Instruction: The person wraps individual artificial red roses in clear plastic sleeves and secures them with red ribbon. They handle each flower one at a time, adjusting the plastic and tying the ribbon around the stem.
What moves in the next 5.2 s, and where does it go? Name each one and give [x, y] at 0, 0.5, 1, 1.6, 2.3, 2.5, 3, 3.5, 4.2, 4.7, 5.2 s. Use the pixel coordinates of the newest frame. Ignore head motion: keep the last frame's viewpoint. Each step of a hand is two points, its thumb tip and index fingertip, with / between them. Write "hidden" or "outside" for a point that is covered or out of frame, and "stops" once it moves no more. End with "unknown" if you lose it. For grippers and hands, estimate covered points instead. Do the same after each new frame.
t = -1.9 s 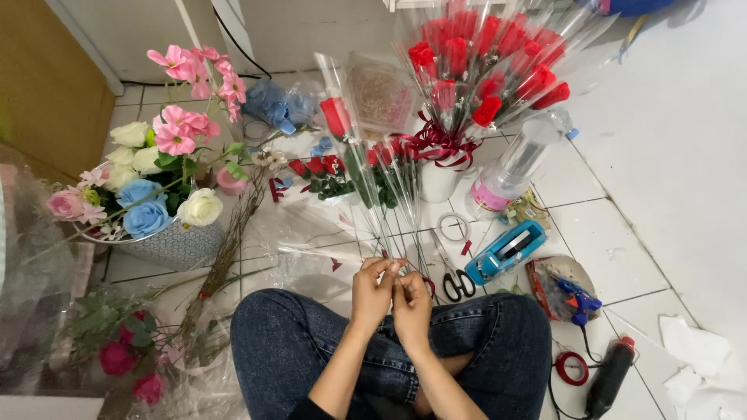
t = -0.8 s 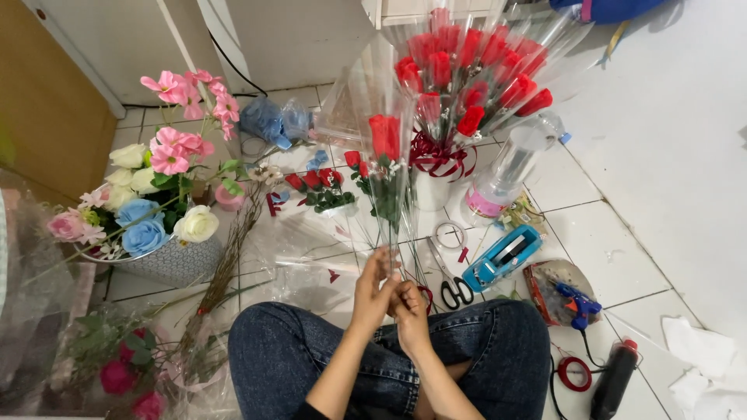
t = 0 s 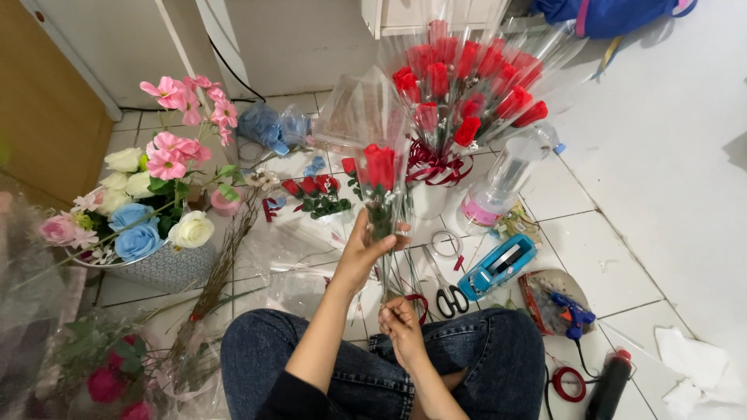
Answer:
red rose in clear sleeve: [381, 208] [382, 206] [359, 206] [369, 207] [355, 207] [355, 206] [340, 204] [327, 203] [334, 195] [338, 196] [362, 191]
left hand: [397, 239]/[388, 207] [389, 292]/[392, 284] [379, 293]/[385, 289] [382, 304]/[385, 285] [382, 300]/[379, 278] [382, 300]/[379, 278] [378, 292]/[372, 270] [363, 287]/[361, 269] [394, 297]/[387, 294] [392, 286]/[386, 298] [393, 293]/[394, 296]
right hand: [383, 311]/[388, 312] [387, 304]/[388, 309] [486, 272]/[489, 278] [475, 292]/[474, 293] [382, 289]/[385, 282] [384, 286]/[390, 280] [388, 291]/[391, 294] [385, 306]/[383, 307] [392, 315]/[392, 318] [396, 314]/[397, 319] [395, 317]/[397, 322]

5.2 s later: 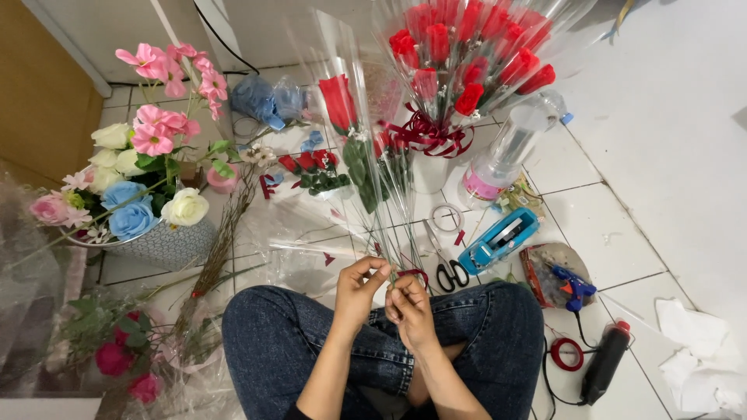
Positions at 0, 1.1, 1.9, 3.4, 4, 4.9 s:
red rose in clear sleeve: [357, 163] [400, 172] [358, 158] [345, 162] [338, 157] [357, 156]
left hand: [390, 267]/[391, 270] [387, 277]/[385, 280] [370, 268]/[372, 272] [382, 248]/[386, 250] [390, 256]/[386, 254] [396, 259]/[403, 255]
right hand: [393, 290]/[395, 296] [381, 263]/[393, 270] [369, 252]/[373, 259] [385, 258]/[384, 262] [393, 265]/[392, 273] [392, 267]/[392, 264]

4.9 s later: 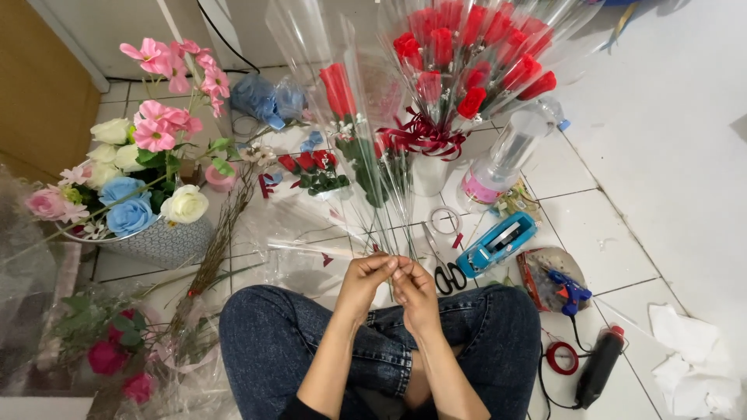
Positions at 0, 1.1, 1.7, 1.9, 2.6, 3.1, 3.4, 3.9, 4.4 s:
red rose in clear sleeve: [362, 157] [371, 162] [359, 176] [380, 170] [368, 200] [366, 194] [365, 195] [355, 191] [389, 171]
left hand: [399, 261]/[406, 257] [392, 257]/[406, 263] [389, 260]/[404, 260] [397, 261]/[402, 252] [394, 222]/[388, 236] [387, 214]/[384, 204] [375, 174]/[352, 149] [366, 167]/[328, 136] [310, 213]/[300, 204]
right hand: [394, 269]/[394, 266] [396, 270]/[394, 276] [392, 277]/[390, 280] [391, 279]/[392, 287] [382, 287]/[380, 290] [380, 286]/[378, 285] [377, 286]/[376, 286] [375, 284]/[373, 283] [413, 236]/[409, 233]

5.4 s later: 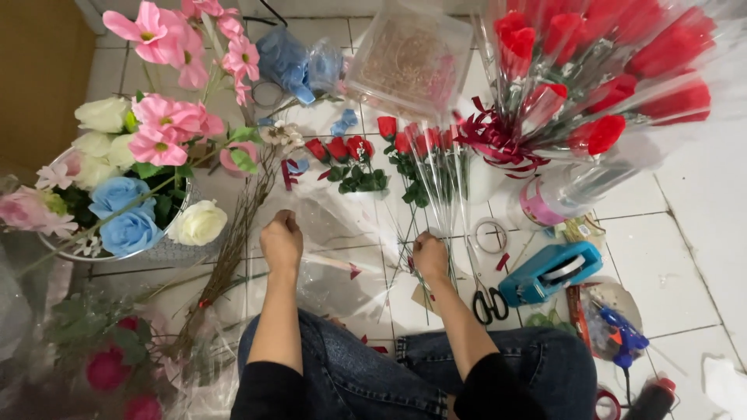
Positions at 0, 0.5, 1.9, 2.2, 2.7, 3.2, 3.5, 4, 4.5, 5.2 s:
red rose with leafy stem: [417, 189] [406, 174] [365, 343] [357, 350] [347, 359] [347, 360] [352, 383] [352, 383] [358, 380] [339, 384]
clear plastic wrapping sheet: [324, 233] [330, 242] [336, 388] [333, 392] [335, 401] [338, 387] [340, 368] [341, 361] [350, 353] [330, 375]
left hand: [289, 220]/[290, 216] [319, 247]/[324, 231] [277, 322]/[282, 300] [250, 395]/[255, 351] outside outside outside/[356, 405] outside/[350, 409] outside/[345, 413] outside/[324, 418]
right hand: [416, 244]/[417, 244] [434, 241]/[429, 241] [439, 351]/[430, 346] [428, 356]/[421, 350] [426, 358]/[414, 355] [426, 359]/[415, 354] [415, 330]/[419, 348] [411, 310]/[413, 298] [431, 326]/[434, 312] [359, 377]/[355, 373]

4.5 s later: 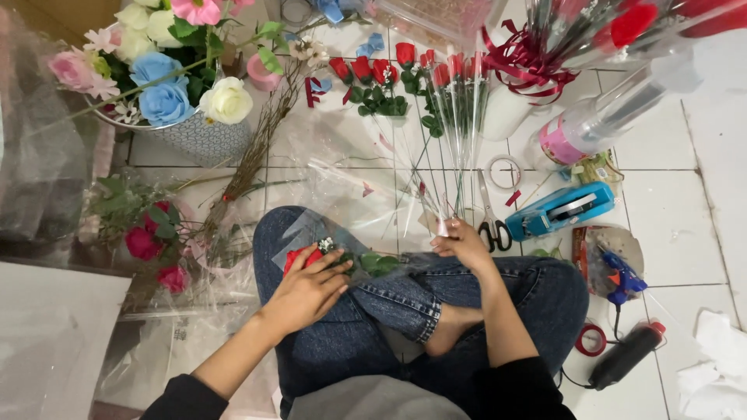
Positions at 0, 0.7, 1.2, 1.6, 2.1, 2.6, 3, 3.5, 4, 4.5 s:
red rose with leafy stem: [362, 262] [344, 266] [334, 270] [343, 269] [350, 269] [356, 265] [356, 263] [357, 269] [352, 271] [359, 256]
clear plastic wrapping sheet: [356, 247] [337, 256] [327, 255] [333, 252] [338, 250] [348, 240] [347, 238] [344, 242] [337, 233] [341, 226]
left hand: [349, 288]/[348, 284] [331, 293]/[328, 285] [326, 289]/[326, 283] [329, 291]/[329, 281] [330, 274]/[339, 269] [328, 272]/[350, 271] [325, 266]/[356, 254] [332, 267]/[358, 264] [330, 274]/[357, 271] [351, 249]/[354, 245]
right hand: [434, 238]/[439, 228] [362, 262]/[359, 257] [343, 275]/[350, 274] [356, 269]/[359, 244] [390, 215]/[395, 220] [421, 207]/[420, 205] [411, 211]/[408, 208] [411, 215]/[401, 199] [394, 171]/[383, 162] [393, 219]/[384, 206]

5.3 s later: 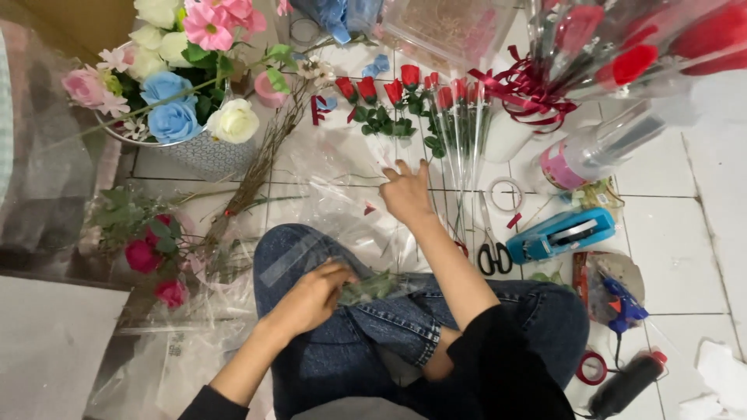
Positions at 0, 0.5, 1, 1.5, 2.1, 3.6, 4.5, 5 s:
red rose with leafy stem: [361, 288] [360, 279] [362, 287] [348, 290] [356, 276] [509, 182] [437, 161] [447, 155]
clear plastic wrapping sheet: [341, 257] [346, 247] [344, 276] [342, 288] [345, 278] [519, 147] [435, 129] [451, 118]
left hand: [341, 287]/[357, 282] [345, 275]/[358, 265] [353, 262]/[355, 264] [330, 267]/[332, 271] [326, 257]/[322, 230] [564, 159]/[590, 125] [458, 188]/[454, 178] [457, 191]/[451, 169]
right hand: [383, 191]/[383, 193] [411, 206]/[406, 196] [368, 326]/[359, 319] [416, 259]/[416, 270] [379, 297]/[385, 268] [465, 216]/[469, 227] [458, 226]/[463, 211] [452, 226]/[445, 224]

